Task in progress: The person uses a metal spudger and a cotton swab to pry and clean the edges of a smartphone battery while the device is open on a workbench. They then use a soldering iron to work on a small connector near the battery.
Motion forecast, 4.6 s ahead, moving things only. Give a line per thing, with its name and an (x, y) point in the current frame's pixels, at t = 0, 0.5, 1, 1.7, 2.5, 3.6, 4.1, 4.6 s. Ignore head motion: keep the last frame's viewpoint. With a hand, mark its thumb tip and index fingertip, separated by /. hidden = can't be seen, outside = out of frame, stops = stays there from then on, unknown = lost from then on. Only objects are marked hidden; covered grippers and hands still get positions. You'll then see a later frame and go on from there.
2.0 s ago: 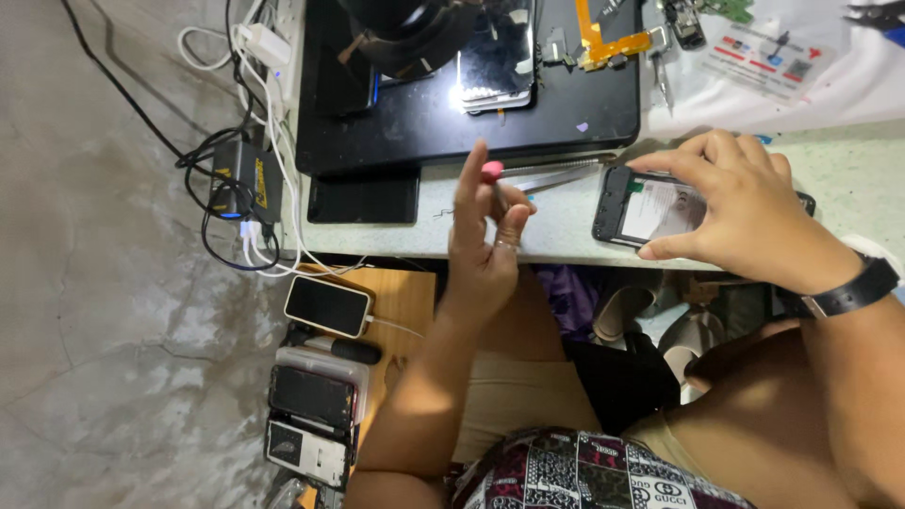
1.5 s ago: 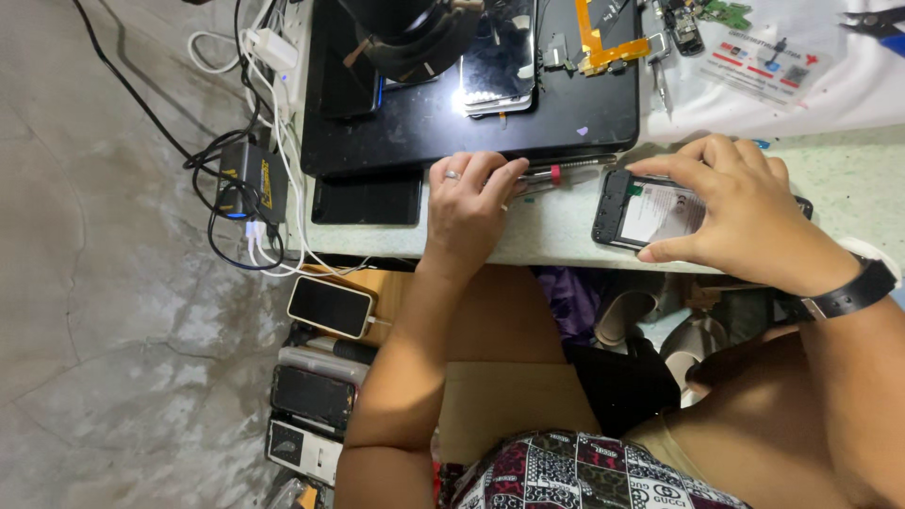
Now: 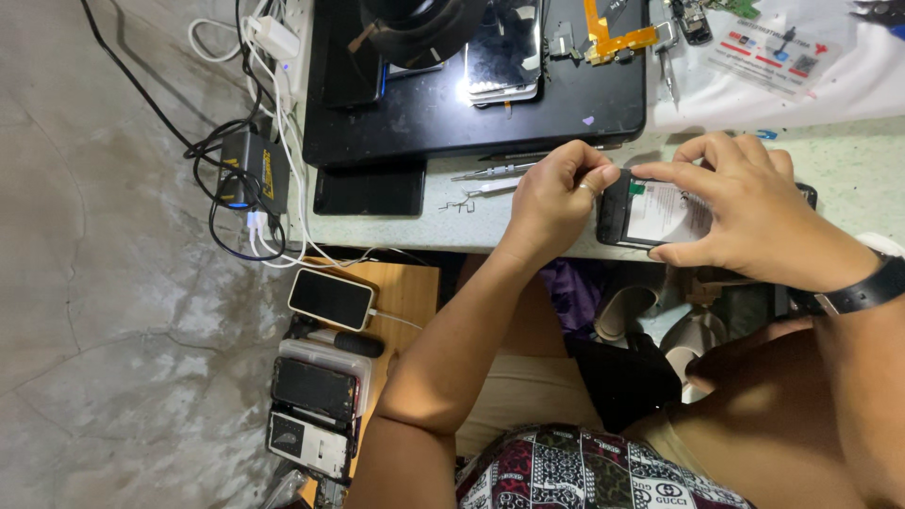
opened smartphone with white battery: (703, 212) (706, 200) (699, 198) (690, 200) (686, 205) (688, 206) (683, 195) (687, 205)
left hand: (615, 172)/(601, 175) (593, 181)/(591, 183) (590, 172)/(589, 175) (612, 200)/(597, 157) (613, 202)/(596, 161) (615, 202)/(600, 158) (614, 200)/(605, 152) (622, 203)/(622, 173)
right hand: (658, 263)/(639, 179) (651, 235)/(629, 163) (642, 235)/(631, 158) (688, 169)/(699, 153) (680, 137)/(705, 146) (711, 120)/(680, 126) (644, 247)/(656, 151) (681, 252)/(653, 172)

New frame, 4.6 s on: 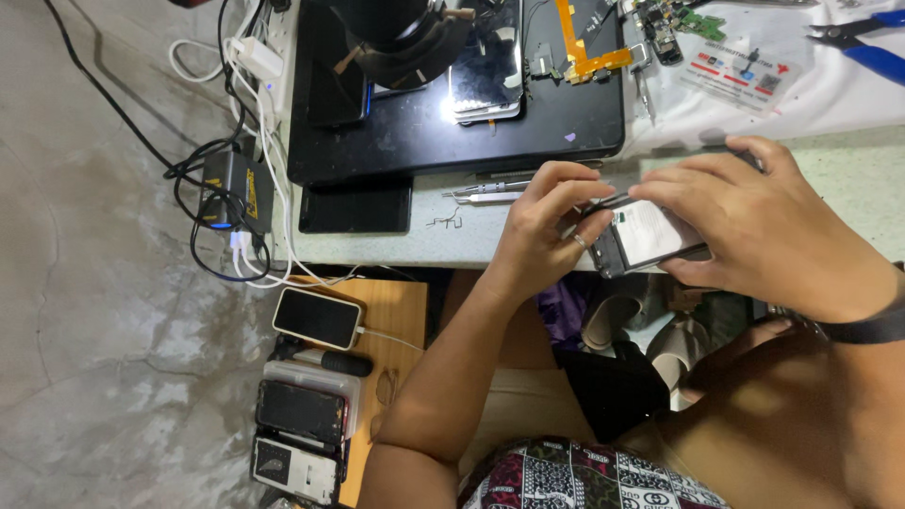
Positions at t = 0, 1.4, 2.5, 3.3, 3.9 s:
opened smartphone with white battery: (676, 219) (662, 202) stops
small green pull tab: (621, 218) hidden hidden (633, 263) (638, 267)
left hand: (613, 217)/(613, 189) (625, 261)/(627, 246) (625, 266)/(622, 234) (608, 261)/(614, 254) (613, 266)/(616, 261)
right hand: (671, 264)/(643, 187) (656, 296)/(646, 248) (638, 258)/(641, 245) (636, 285)/(655, 179) (634, 291)/(642, 195)

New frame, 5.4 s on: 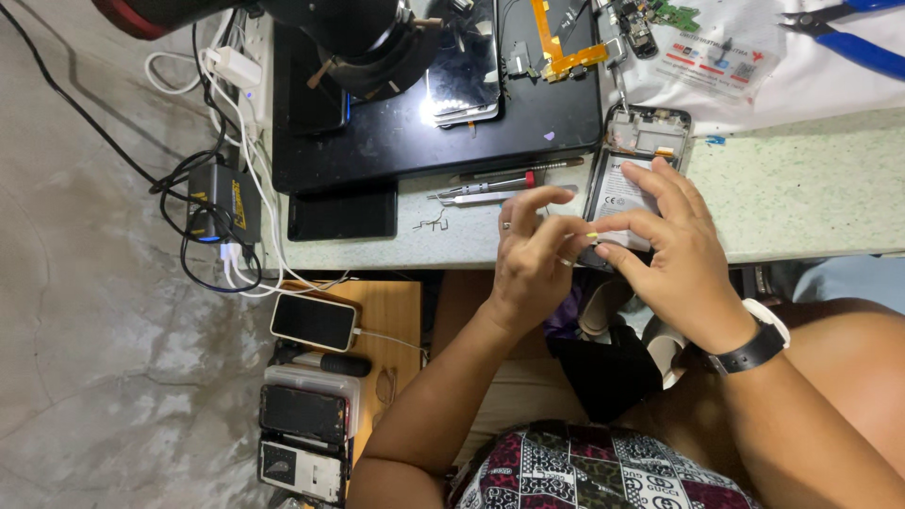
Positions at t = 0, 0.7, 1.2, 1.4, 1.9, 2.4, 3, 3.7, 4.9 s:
small green pull tab: (594, 236) (604, 229) (606, 246) (604, 245) (601, 243) (598, 241) (603, 244) (614, 258) (659, 248)
left hand: (590, 234)/(586, 229) (604, 231)/(601, 224) (605, 246)/(594, 239) (603, 243)/(595, 236) (597, 249)/(592, 245) (597, 259)/(593, 223) (603, 271)/(590, 233) (610, 286)/(607, 225) (612, 286)/(601, 226)
right hand: (599, 251)/(598, 228) (601, 256)/(608, 233) (601, 251)/(607, 235) (601, 249)/(606, 237) (602, 256)/(598, 242) (606, 247)/(605, 244) (604, 249)/(607, 247) (621, 260)/(615, 258) (673, 252)/(662, 243)

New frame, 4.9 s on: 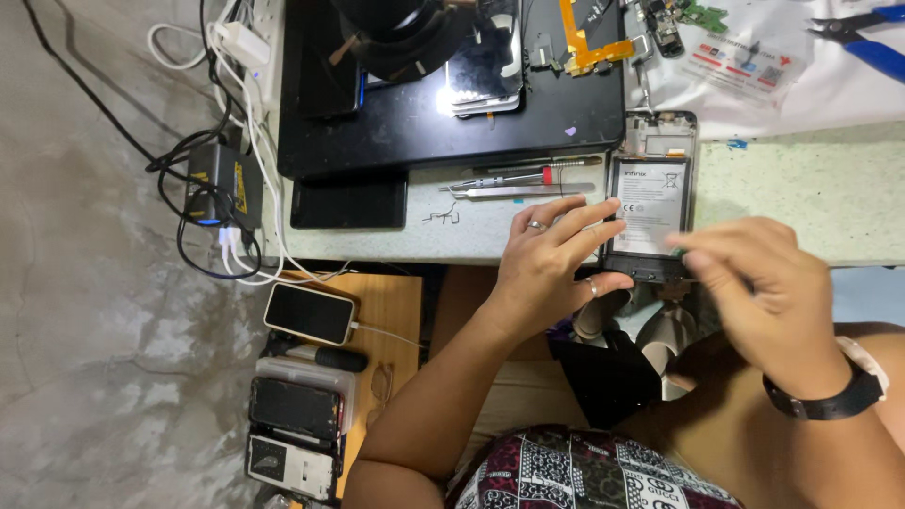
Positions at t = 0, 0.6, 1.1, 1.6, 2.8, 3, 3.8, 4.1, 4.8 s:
opened smartphone with white battery: (652, 195) (657, 196) (663, 201) (666, 204) (733, 222) (761, 208) (665, 197) stops
left hand: (625, 288)/(618, 227) (618, 282)/(625, 248) (598, 270)/(604, 249) (598, 275)/(602, 254) (510, 194)/(511, 174) (508, 192)/(506, 175) (453, 184)/(448, 186) (451, 185)/(445, 191) (483, 190)/(474, 188)
right hand: (694, 257)/(682, 247) (706, 224)/(692, 185) (686, 234)/(683, 206) (671, 248)/(679, 207) (680, 271)/(718, 212) (686, 253)/(743, 198) (737, 139)/(749, 141) (741, 170)/(753, 182) (745, 145)/(755, 134)

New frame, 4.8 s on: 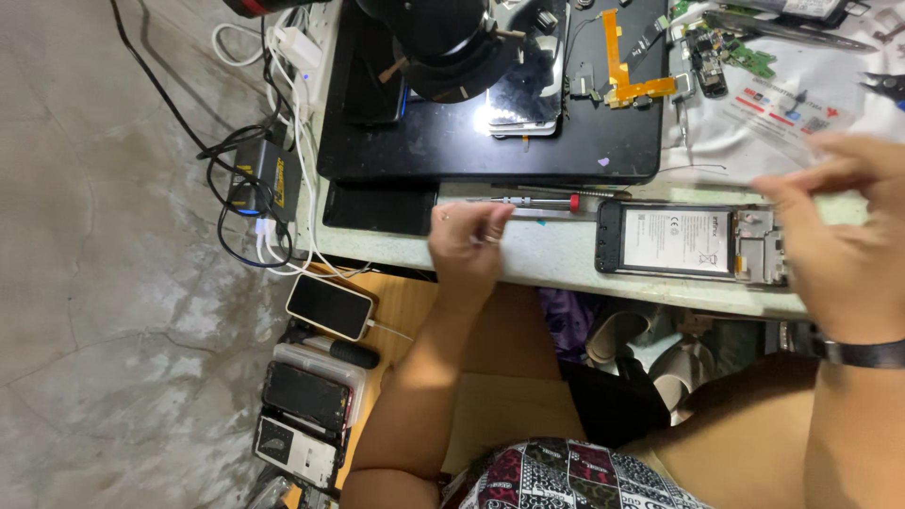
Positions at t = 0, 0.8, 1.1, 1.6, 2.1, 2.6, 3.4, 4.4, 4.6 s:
opened smartphone with white battery: (696, 240) (696, 240) (696, 240) (696, 240) (696, 240) (696, 240) (696, 240) (690, 240) (675, 241)
metal spudger: (683, 124) (683, 124) (690, 121) (729, 68) (727, 61) (610, 194) (600, 188) (499, 204) (503, 204)
left hand: (513, 208)/(505, 206) (517, 227)/(529, 211) (512, 224)/(526, 209) (508, 224)/(521, 208) (578, 207)/(584, 180) (599, 214)/(592, 203) (580, 231)/(576, 231) (542, 211)/(549, 205) (543, 212)/(550, 206)
right hand: (778, 193)/(789, 183) (610, 184)/(612, 187) (689, 144)/(723, 149) (779, 96)/(768, 123) (729, 145)/(713, 171) (639, 203)/(636, 165) (714, 77)/(742, 15) (702, 289)/(688, 217) (678, 288)/(667, 221)

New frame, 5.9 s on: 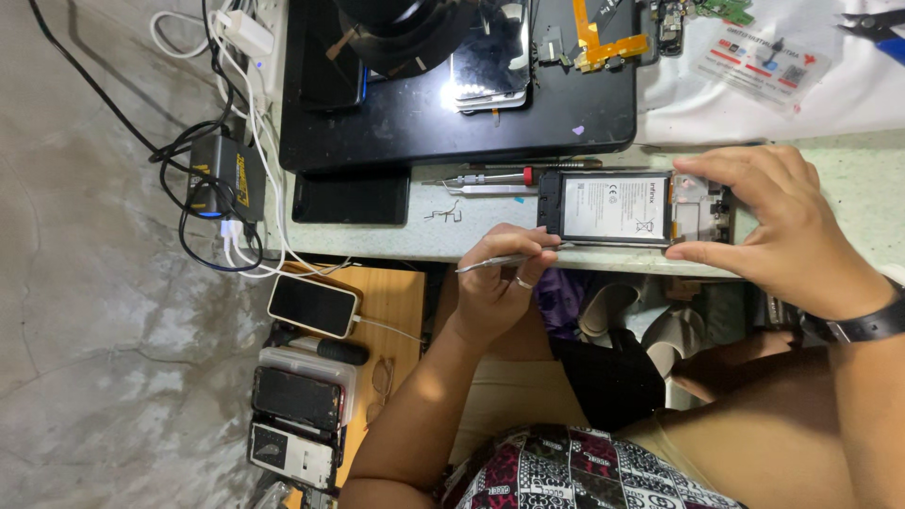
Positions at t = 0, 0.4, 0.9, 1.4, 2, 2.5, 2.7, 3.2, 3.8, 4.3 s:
opened smartphone with white battery: (635, 208) (635, 208) (638, 210) (642, 210) (644, 211) (647, 211) (649, 212) (651, 212) (657, 205) (663, 205)
metal spudger: (509, 257) (515, 256) (541, 218) (590, 264) (552, 310) (611, 254) (616, 249) (650, 245) (660, 233) (669, 245)
left hand: (553, 256)/(538, 248) (559, 254)/(545, 244) (574, 230)/(555, 224) (582, 252)/(587, 256) (577, 271)/(578, 267) (642, 257)/(634, 249) (641, 253)/(634, 246) (659, 251)/(647, 245) (657, 243)/(652, 234) (664, 257)/(659, 245)
right hand: (675, 257)/(681, 167) (675, 257)/(679, 171) (675, 262)/(677, 178) (680, 264)/(677, 181) (681, 263)/(675, 196) (678, 263)/(669, 205) (677, 263)/(668, 206) (679, 266)/(670, 207) stops

